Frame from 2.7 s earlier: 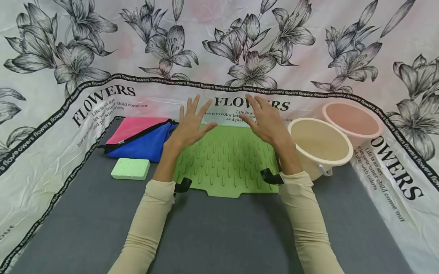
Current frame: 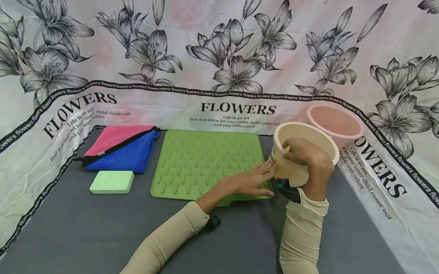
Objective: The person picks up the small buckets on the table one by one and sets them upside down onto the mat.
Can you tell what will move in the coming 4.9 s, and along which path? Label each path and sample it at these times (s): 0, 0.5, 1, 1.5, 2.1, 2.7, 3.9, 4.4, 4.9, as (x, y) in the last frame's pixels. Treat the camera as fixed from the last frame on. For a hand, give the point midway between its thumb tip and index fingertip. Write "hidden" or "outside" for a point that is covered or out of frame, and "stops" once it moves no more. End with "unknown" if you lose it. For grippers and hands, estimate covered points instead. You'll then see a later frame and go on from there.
cream plastic bucket: (300, 155) (299, 153) (298, 154) (296, 153) (287, 132) (259, 114) (200, 86) (203, 75) (206, 78)
left hand: (279, 179) (278, 180) (276, 179) (276, 178) (269, 161) (239, 128) (188, 108) (196, 107) (203, 108)
right hand: (285, 153) (291, 164) (291, 167) (298, 160) (296, 137) (294, 112) (249, 107) (253, 106) (261, 100)

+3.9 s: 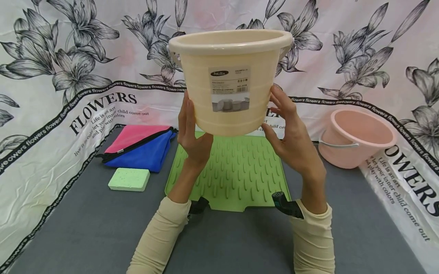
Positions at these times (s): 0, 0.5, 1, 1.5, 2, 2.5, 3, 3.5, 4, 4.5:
cream plastic bucket: (230, 82) (237, 68) (244, 69) (247, 84) (241, 103) (225, 125) (208, 134) (204, 140) (202, 144) (201, 144)
left hand: (207, 109) (215, 107) (222, 109) (225, 110) (216, 102) (207, 102) (199, 116) (195, 124) (193, 136) (192, 136)
right hand: (271, 109) (275, 107) (284, 102) (288, 97) (274, 103) (253, 106) (232, 117) (224, 125) (218, 138) (217, 138)

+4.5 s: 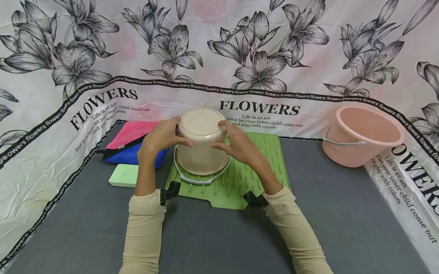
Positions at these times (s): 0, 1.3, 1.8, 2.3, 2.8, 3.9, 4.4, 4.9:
left hand: (194, 133) (213, 128) (213, 128) unknown
right hand: (219, 135) (228, 138) (248, 134) (300, 115) (342, 114) (363, 130) (358, 134) (362, 137)

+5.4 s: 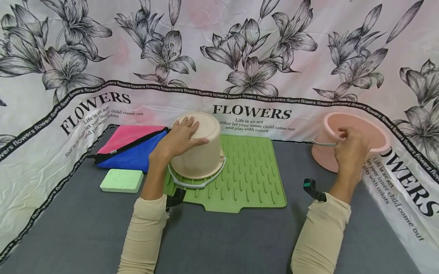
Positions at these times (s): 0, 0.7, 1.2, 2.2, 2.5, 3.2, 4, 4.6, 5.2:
pink plastic bucket: (348, 141) (347, 144) (339, 151) (325, 155) (324, 155) (325, 154) (319, 149) (319, 129) (294, 120)
right hand: (344, 135) (342, 142) (325, 144) (317, 164) (319, 167) (328, 164) (330, 151) (321, 137) (293, 129)

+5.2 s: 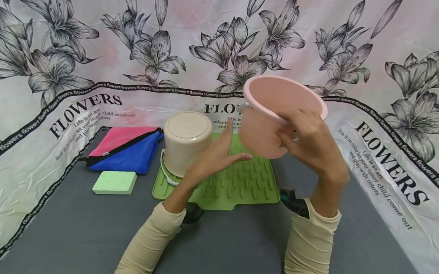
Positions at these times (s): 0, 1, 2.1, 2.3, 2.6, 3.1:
pink plastic bucket: (278, 116) (247, 96) (259, 84) (260, 95) (262, 111) hidden
left hand: (245, 133) (241, 121) (236, 117) (234, 118) (230, 117) unknown
right hand: (281, 126) (301, 100) (293, 96) (293, 97) (285, 106) unknown

